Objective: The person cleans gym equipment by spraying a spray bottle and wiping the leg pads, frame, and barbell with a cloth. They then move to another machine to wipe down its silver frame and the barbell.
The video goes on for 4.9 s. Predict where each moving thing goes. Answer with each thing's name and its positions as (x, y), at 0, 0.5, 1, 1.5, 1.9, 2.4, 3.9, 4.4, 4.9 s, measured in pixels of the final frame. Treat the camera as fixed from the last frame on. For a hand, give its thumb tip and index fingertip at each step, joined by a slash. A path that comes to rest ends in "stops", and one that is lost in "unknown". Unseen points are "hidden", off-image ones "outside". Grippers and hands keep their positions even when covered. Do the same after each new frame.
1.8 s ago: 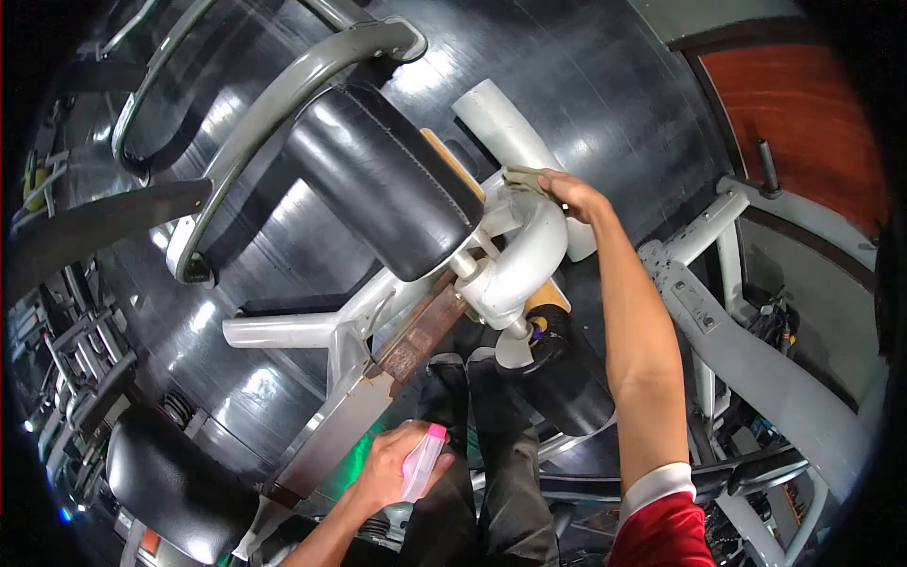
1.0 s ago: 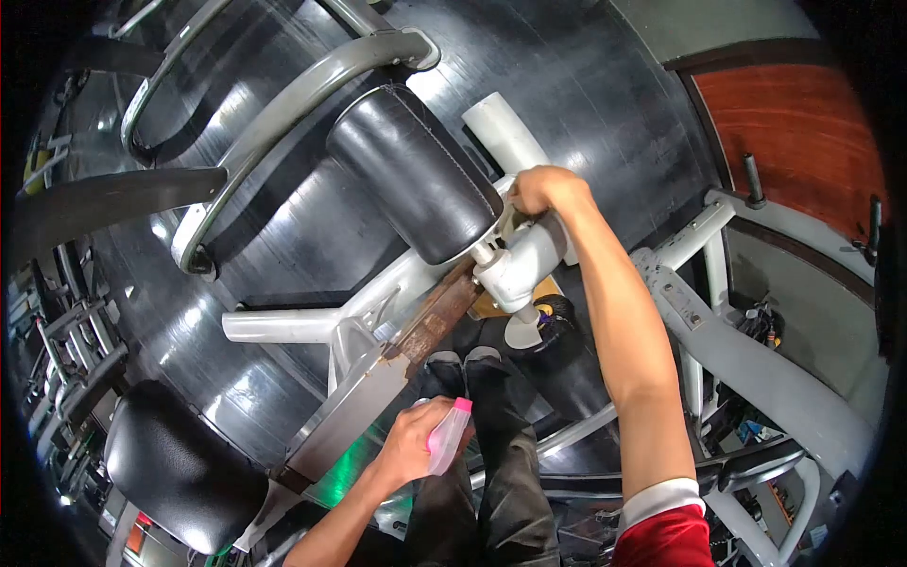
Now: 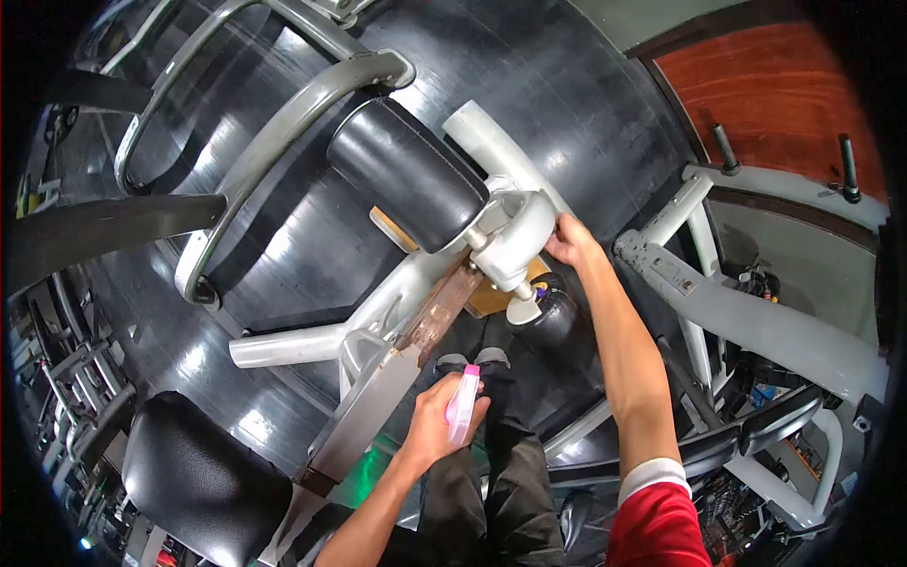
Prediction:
clear spray bottle with pink nozzle: (461, 408) (454, 405) (436, 398) (432, 399) (411, 384) (399, 392) (325, 334) (334, 336) (332, 340)
beige cleaning cloth: (506, 248) (512, 278) (519, 232) (500, 237) (509, 294) (510, 290) (389, 179) (345, 102) (444, 218)
left hand: (485, 402)/(476, 387) (480, 398)/(472, 387) (466, 389)/(458, 379) (459, 383)/(450, 374) (443, 371)/(431, 360) (436, 378)/(429, 376) (353, 323)/(346, 314) (362, 329)/(353, 319) (358, 332)/(350, 324)
right hand: (548, 211)/(536, 206) (520, 302)/(517, 274) (524, 274)/(514, 236) (525, 280)/(501, 250) (531, 324)/(503, 308) (528, 318)/(507, 298) (433, 221)/(385, 199) (375, 130)/(353, 97) (477, 263)/(442, 223)

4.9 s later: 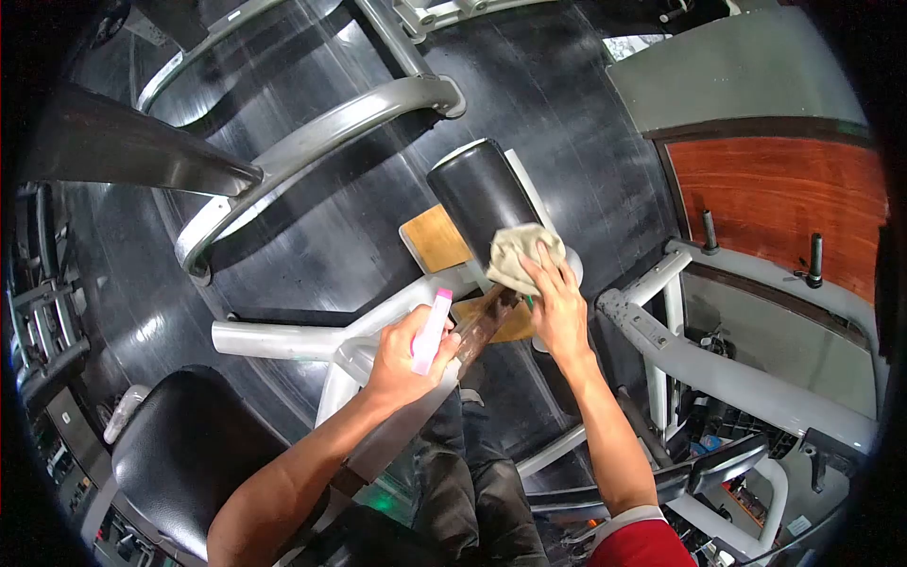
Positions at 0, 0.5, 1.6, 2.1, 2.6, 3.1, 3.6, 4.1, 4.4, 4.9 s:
beige cleaning cloth: (522, 257) (476, 146) (497, 254) (519, 141) (523, 237) (500, 174) (515, 184) (528, 193) (460, 157) (519, 233)
right hand: (537, 298)/(524, 261) (480, 179)/(480, 143) (501, 298)/(488, 282) (536, 173)/(534, 138) (534, 280)/(525, 241) (516, 202)/(511, 168) (525, 193)/(514, 202) (524, 224)/(536, 191) (469, 199)/(457, 164) (540, 230)/(535, 203)

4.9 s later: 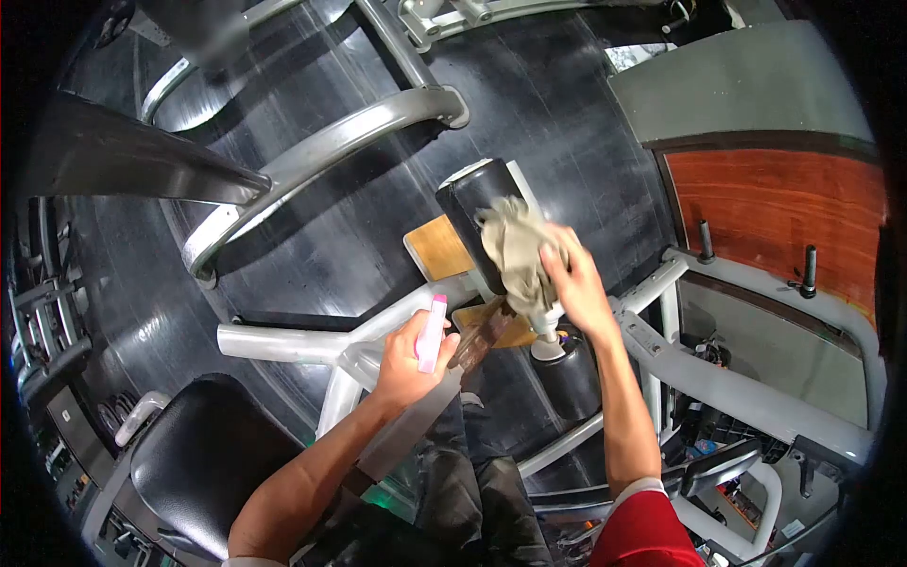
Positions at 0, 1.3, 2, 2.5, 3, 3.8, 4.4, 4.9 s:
beige cleaning cloth: (520, 252) (480, 170) (491, 166) (561, 209) (547, 233) (509, 201) (533, 204) (532, 239)
right hand: (540, 250)/(536, 224) (488, 204)/(487, 156) (498, 197)/(500, 159) (568, 204)/(560, 196) (549, 242)/(545, 237) (518, 243)/(514, 205) (526, 197)/(529, 208) (534, 274)/(536, 241)

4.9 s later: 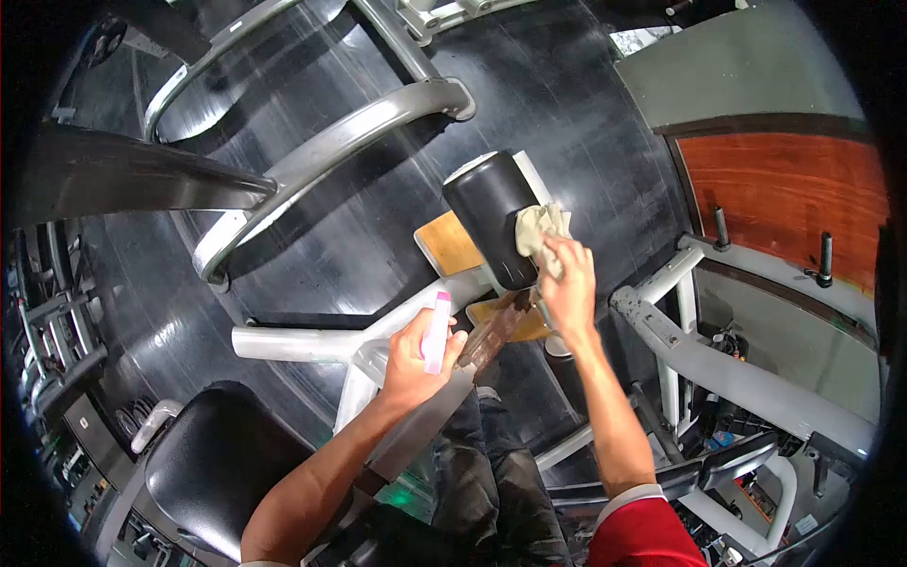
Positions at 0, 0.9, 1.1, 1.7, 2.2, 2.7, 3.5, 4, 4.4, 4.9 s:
beige cleaning cloth: (541, 232) (500, 163) (498, 200) (474, 132) (545, 266) (537, 180) (468, 171) (521, 255) (475, 178) (491, 174)
right hand: (545, 268)/(546, 235) (495, 173)/(524, 155) (521, 230)/(521, 185) (490, 170)/(486, 125) (563, 296)/(555, 266) (541, 186)/(543, 194) (484, 202)/(479, 153) (533, 287)/(527, 241) (503, 216)/(489, 171) (515, 206)/(508, 166)

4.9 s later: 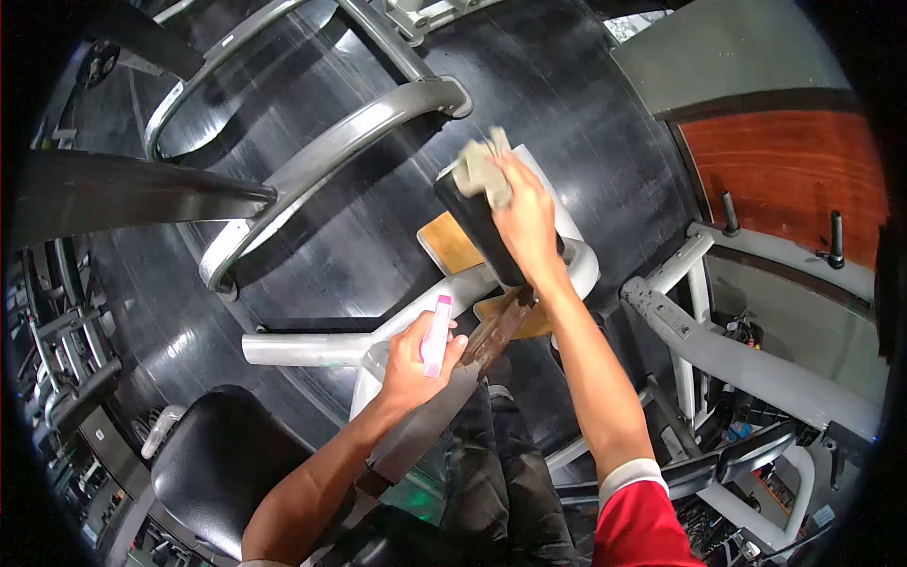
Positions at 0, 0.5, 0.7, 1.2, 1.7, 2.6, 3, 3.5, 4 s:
beige cleaning cloth: (482, 167) (524, 260) (509, 215) (546, 211) (455, 179) (470, 239) (571, 285) (540, 248) (607, 176)
right hand: (509, 198)/(498, 157) (545, 288)/(527, 248) (537, 247)/(522, 204) (548, 235)/(555, 212) (487, 202)/(460, 167) (482, 264)/(468, 246) (592, 286)/(580, 259) (536, 298)/(540, 248) (609, 208)/(612, 180)

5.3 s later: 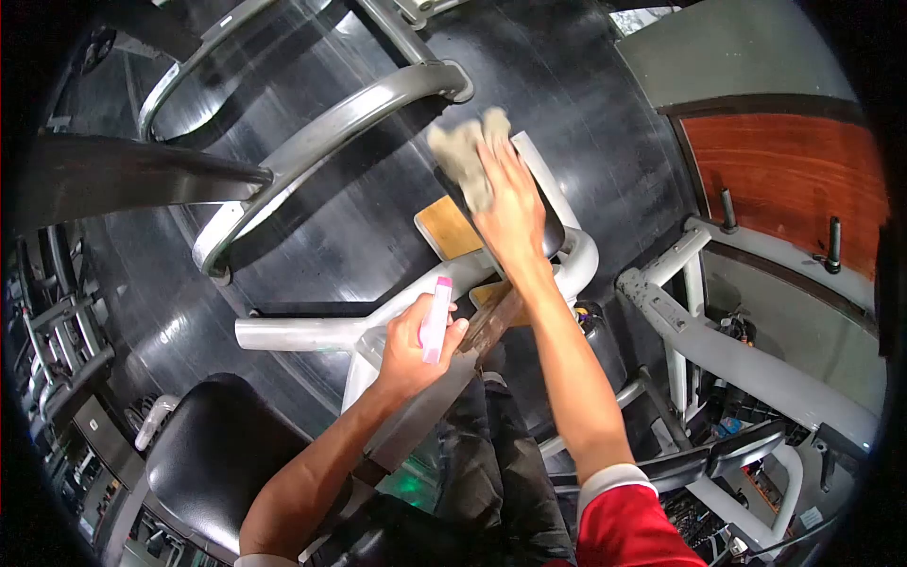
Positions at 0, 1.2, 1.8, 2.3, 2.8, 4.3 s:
beige cleaning cloth: (466, 153) (528, 166) (552, 228) (503, 127) (577, 189) (571, 187)
right hand: (488, 198)/(487, 142) (535, 183)/(543, 163) (562, 259)/(566, 236) (503, 169)/(510, 142) (581, 209)/(581, 190) (574, 187)/(573, 187)

